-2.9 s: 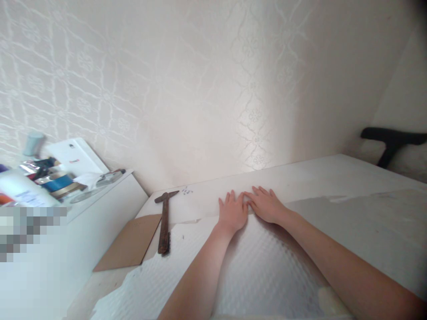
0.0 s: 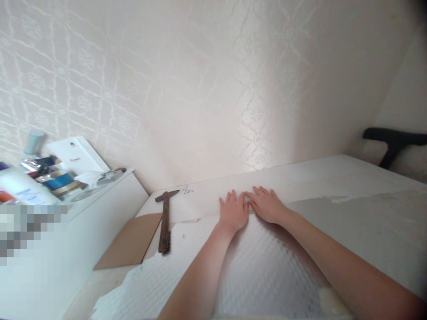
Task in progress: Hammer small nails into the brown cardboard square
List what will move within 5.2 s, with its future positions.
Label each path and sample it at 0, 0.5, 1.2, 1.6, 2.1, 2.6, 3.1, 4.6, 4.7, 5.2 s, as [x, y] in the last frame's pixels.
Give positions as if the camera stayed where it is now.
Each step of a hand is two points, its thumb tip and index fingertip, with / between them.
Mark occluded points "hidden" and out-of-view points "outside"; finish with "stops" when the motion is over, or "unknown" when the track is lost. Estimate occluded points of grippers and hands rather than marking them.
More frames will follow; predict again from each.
brown cardboard square: [131, 241] [131, 241] [131, 241] [131, 241] [131, 241] [131, 241] [131, 241] [131, 241] [131, 241] [121, 244]
left hand: [247, 202]/[243, 193] [247, 202]/[243, 193] [248, 202]/[244, 194] [247, 202]/[244, 193] [248, 202]/[244, 193] [247, 202]/[244, 193] [247, 202]/[243, 193] [212, 205]/[213, 201] [182, 208]/[184, 201] [150, 236]/[151, 233]

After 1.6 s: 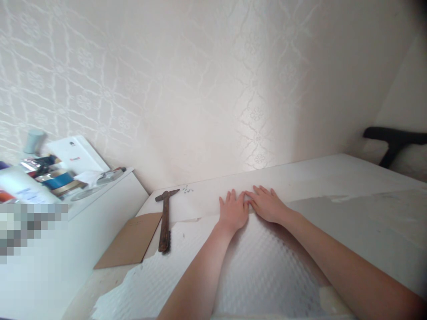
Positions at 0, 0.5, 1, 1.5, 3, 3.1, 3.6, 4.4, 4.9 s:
brown cardboard square: [132, 240] [132, 240] [132, 240] [132, 240] [132, 240] [132, 240] [121, 243] [180, 207] [237, 211]
left hand: [247, 201]/[244, 192] [247, 201]/[244, 192] [247, 201]/[244, 193] [247, 202]/[243, 193] [212, 204]/[213, 200] [182, 207]/[184, 200] [150, 236]/[151, 232] [187, 222]/[194, 198] [223, 208]/[216, 204]

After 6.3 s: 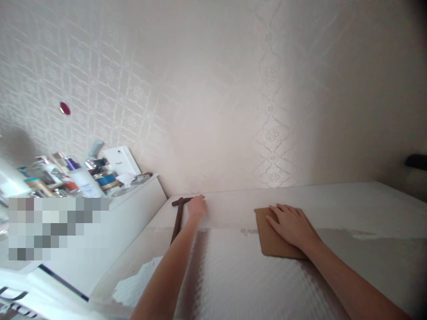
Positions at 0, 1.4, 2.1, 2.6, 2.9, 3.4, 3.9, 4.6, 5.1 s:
hammer with dark wooden handle: [178, 220] [178, 220] [178, 223] [178, 219] [214, 217] [298, 228] [332, 232] [345, 240] [345, 240]
small nail: hidden [258, 217] [256, 230] [256, 230] [256, 230] [256, 230] [255, 224] [254, 218] [256, 211]
left hand: [202, 201]/[204, 199] [251, 220]/[255, 219] [184, 219]/[177, 218] [183, 215]/[178, 218] [217, 214]/[209, 216] [302, 229]/[289, 227] [250, 217]/[250, 216] [250, 218]/[248, 214] [251, 210]/[252, 211]
right hand: [270, 216]/[271, 209] [268, 216]/[269, 208] [267, 216]/[268, 209] [269, 213]/[265, 208] [256, 214]/[250, 214] [285, 211]/[293, 222] [314, 215]/[324, 219] [324, 216]/[334, 219] [275, 210]/[270, 205]

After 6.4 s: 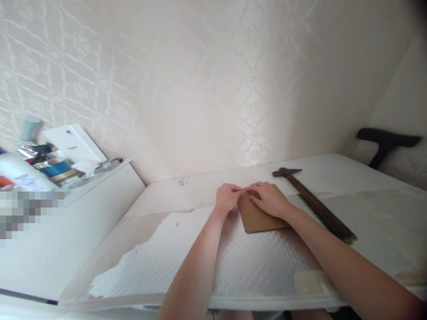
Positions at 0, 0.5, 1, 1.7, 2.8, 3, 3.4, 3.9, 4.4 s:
hammer with dark wooden handle: [312, 201] [312, 201] [312, 200] [282, 182] [279, 188] stops
left hand: [242, 192]/[243, 192] [241, 194]/[244, 192] [241, 195]/[245, 194] [240, 196]/[239, 186] stops
right hand: [251, 196]/[246, 193] [268, 184]/[267, 179] [294, 190]/[297, 186] [278, 185]/[266, 178] [271, 193]/[256, 188] [272, 193]/[255, 187] [271, 193]/[255, 186] [271, 192]/[256, 187] [271, 193]/[257, 190]

